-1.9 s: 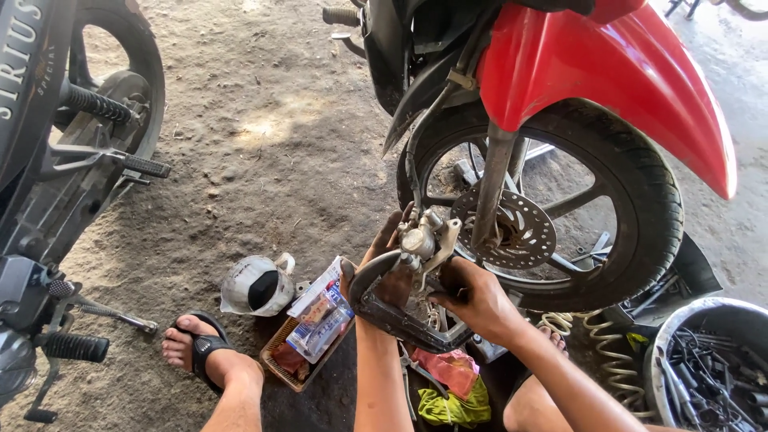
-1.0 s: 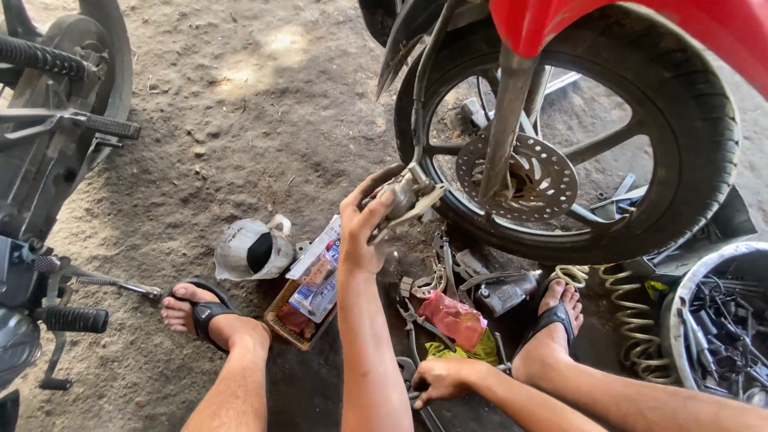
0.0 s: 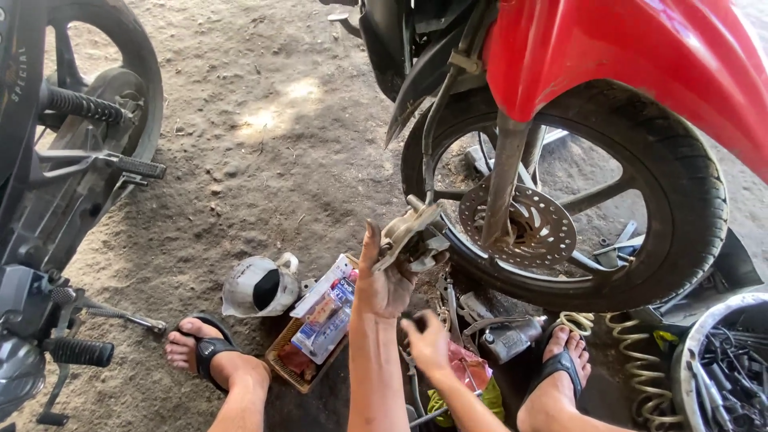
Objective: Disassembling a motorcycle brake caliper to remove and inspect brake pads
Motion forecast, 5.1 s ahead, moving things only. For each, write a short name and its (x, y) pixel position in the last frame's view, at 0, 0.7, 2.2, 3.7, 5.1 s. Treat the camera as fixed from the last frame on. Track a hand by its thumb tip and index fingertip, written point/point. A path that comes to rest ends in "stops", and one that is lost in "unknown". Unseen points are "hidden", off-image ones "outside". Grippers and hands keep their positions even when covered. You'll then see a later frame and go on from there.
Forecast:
silver brake caliper: (412, 235) (468, 243) (474, 239) (484, 240) (475, 231)
dark brake pad: (414, 322) (530, 272) (504, 261) (512, 254) (496, 254)
left hand: (374, 226)/(401, 234) (460, 244)/(450, 200) (466, 282)/(453, 208) (475, 294)/(461, 210) (456, 284)/(458, 214)
right hand: (405, 310)/(420, 316) (536, 275)/(537, 274) (515, 295)/(489, 266) (523, 241)/(520, 222) (470, 272)/(495, 254)

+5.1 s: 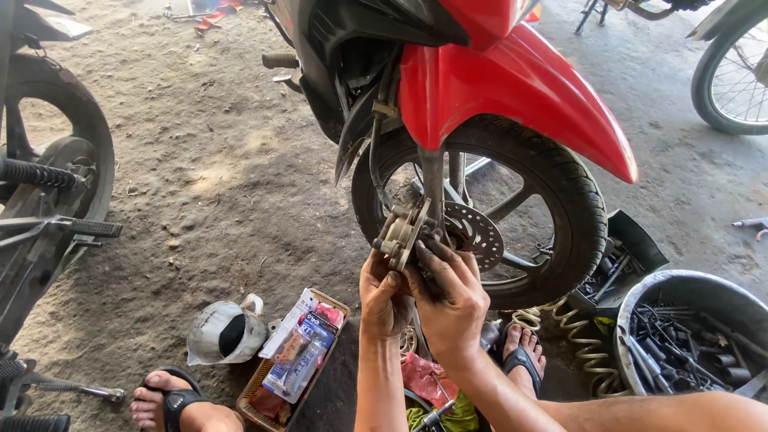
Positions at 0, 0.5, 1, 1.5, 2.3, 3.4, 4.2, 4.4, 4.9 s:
silver brake caliper: (404, 233) (394, 237) (391, 237) (392, 234) (385, 229) (362, 233) (371, 237) (382, 242) (386, 244)
dark brake pad: (422, 248) (410, 251) (407, 248) (407, 247) (403, 249) (363, 238) (382, 246) (396, 257) hidden
dark brake pad: hidden hidden hidden hidden hidden hidden (401, 316) (446, 253) (428, 260)
left hand: (394, 277)/(393, 223) (388, 270)/(392, 223) (384, 267)/(386, 235) (381, 264)/(380, 239) (386, 262)/(371, 221) (353, 253)/(353, 227) (369, 263)/(355, 221) (379, 269)/(364, 225) (386, 270)/(368, 220)
right hand: (405, 266)/(420, 247) (392, 267)/(399, 253) (390, 266)/(400, 252) (392, 266)/(403, 246) (395, 262)/(398, 234) (380, 346)/(387, 333) (388, 317)/(398, 318) (444, 256)/(443, 242) (408, 265)/(418, 259)

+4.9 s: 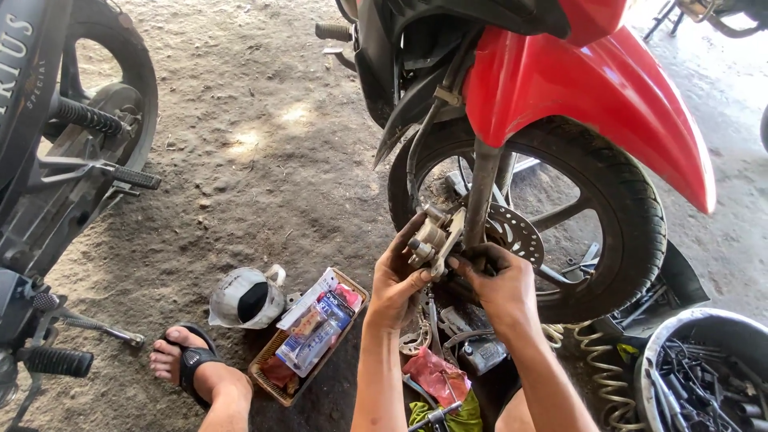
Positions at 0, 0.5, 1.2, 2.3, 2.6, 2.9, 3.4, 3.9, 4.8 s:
silver brake caliper: (436, 241) (431, 242) (431, 239) (426, 237) (425, 238) (427, 240) (430, 243) (425, 242) (419, 240)
dark brake pad: (473, 263) (466, 265) (460, 257) (445, 275) (466, 254) (496, 266) (452, 267) (444, 267) (442, 280)
left hand: (434, 268)/(419, 213) (421, 280)/(410, 215) (418, 273)/(410, 214) (410, 274)/(404, 215) (411, 274)/(404, 213) (410, 273)/(403, 216) (415, 281)/(410, 218) (410, 275)/(404, 215) (411, 266)/(399, 211)
right hand: (452, 265)/(462, 260) (443, 267)/(454, 263) (446, 265)/(460, 264) (467, 284)/(453, 263) (463, 250)/(475, 247) (495, 230)/(494, 247) (448, 270)/(454, 278) (446, 283)/(451, 280) (434, 295)/(445, 276)

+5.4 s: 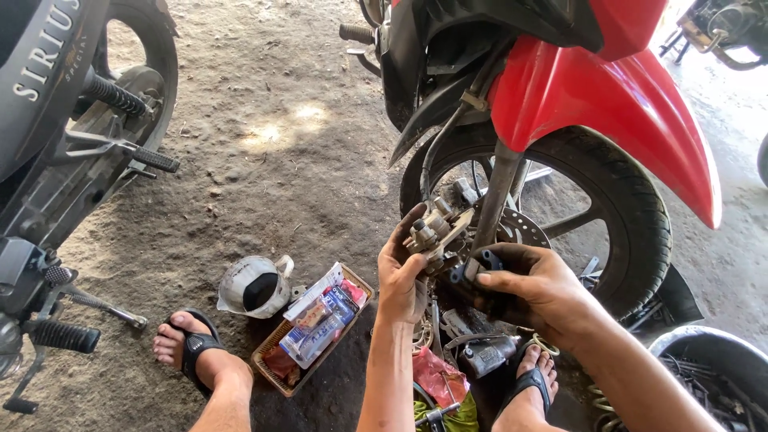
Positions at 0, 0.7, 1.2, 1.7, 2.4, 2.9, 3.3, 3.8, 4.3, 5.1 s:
dark brake pad: (473, 271) (474, 259) (463, 266) (455, 275) (450, 274) (465, 259) (453, 255) (457, 270) (435, 256) (440, 257)
right hand: (476, 280)/(475, 264) (486, 269)/(478, 258) (465, 287)/(477, 258) (464, 293)/(464, 280) (454, 286)/(456, 280) (468, 260)/(470, 249) (455, 265)/(456, 248) (466, 283)/(458, 266) (457, 250)/(440, 249) (458, 247)/(450, 251)

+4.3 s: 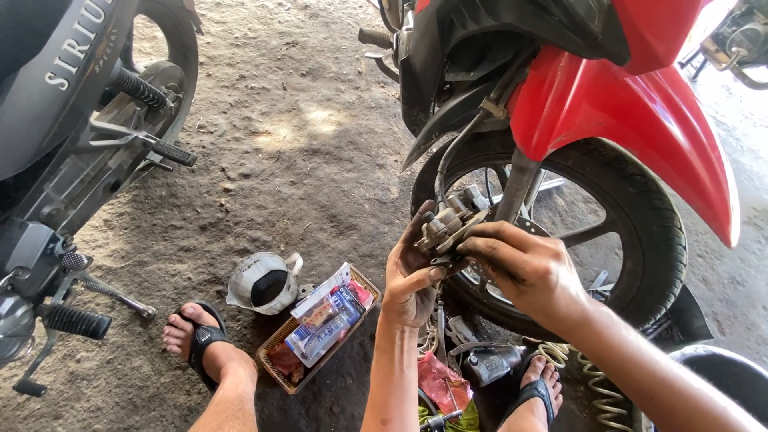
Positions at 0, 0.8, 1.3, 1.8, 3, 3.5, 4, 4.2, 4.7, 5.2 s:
dark brake pad: (454, 257) (457, 258) (460, 255) (461, 253) (462, 246) (458, 251) (471, 245) (465, 247) (462, 254) (466, 255)
left hand: (443, 271)/(430, 203) (448, 266)/(431, 204) (453, 266)/(432, 204) (448, 250)/(432, 207) (433, 251)/(426, 224) (442, 249)/(429, 216) (441, 251)/(434, 215) (444, 250)/(435, 213) (446, 248)/(433, 210) (452, 250)/(438, 209)
right hand: (475, 253)/(459, 250) (477, 250)/(468, 253) (478, 252)/(470, 250) (473, 244)/(468, 246) (452, 241)/(467, 236) (520, 282)/(511, 252) (506, 236)/(493, 231) (495, 246)/(486, 243) (484, 253)/(475, 250) (486, 239)/(475, 239)

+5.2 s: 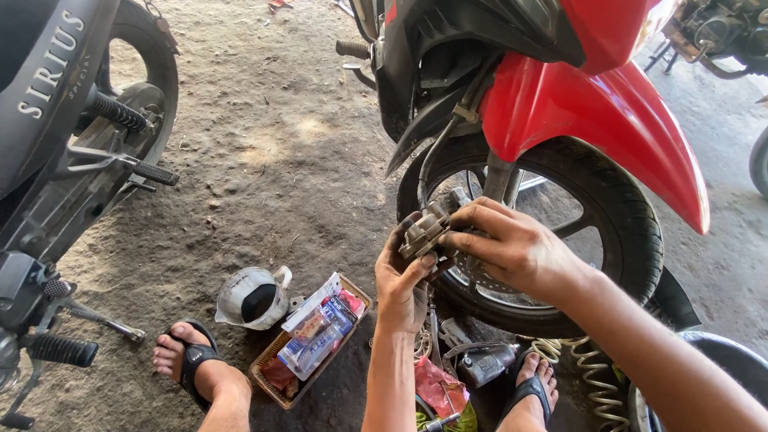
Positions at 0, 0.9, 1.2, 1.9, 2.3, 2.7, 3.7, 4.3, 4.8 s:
silver brake caliper: (426, 232) (424, 232) (428, 231) (432, 232) (433, 233) (433, 236) (443, 244) (450, 237) (454, 236)
left hand: (429, 255)/(415, 216) (431, 255)/(416, 214) (430, 258)/(414, 214) (420, 256)/(414, 212) (420, 256)/(414, 211) (422, 257)/(411, 212) (444, 277)/(411, 207) (453, 270)/(425, 205) (384, 285)/(381, 283)
right hand: (458, 242)/(448, 243) (448, 250)/(437, 256) (444, 257)/(437, 249) (446, 248)/(443, 247) (474, 238)/(489, 220) (453, 247)/(445, 248) (450, 255)/(442, 242) (467, 251)/(454, 238) (467, 239)/(461, 235)

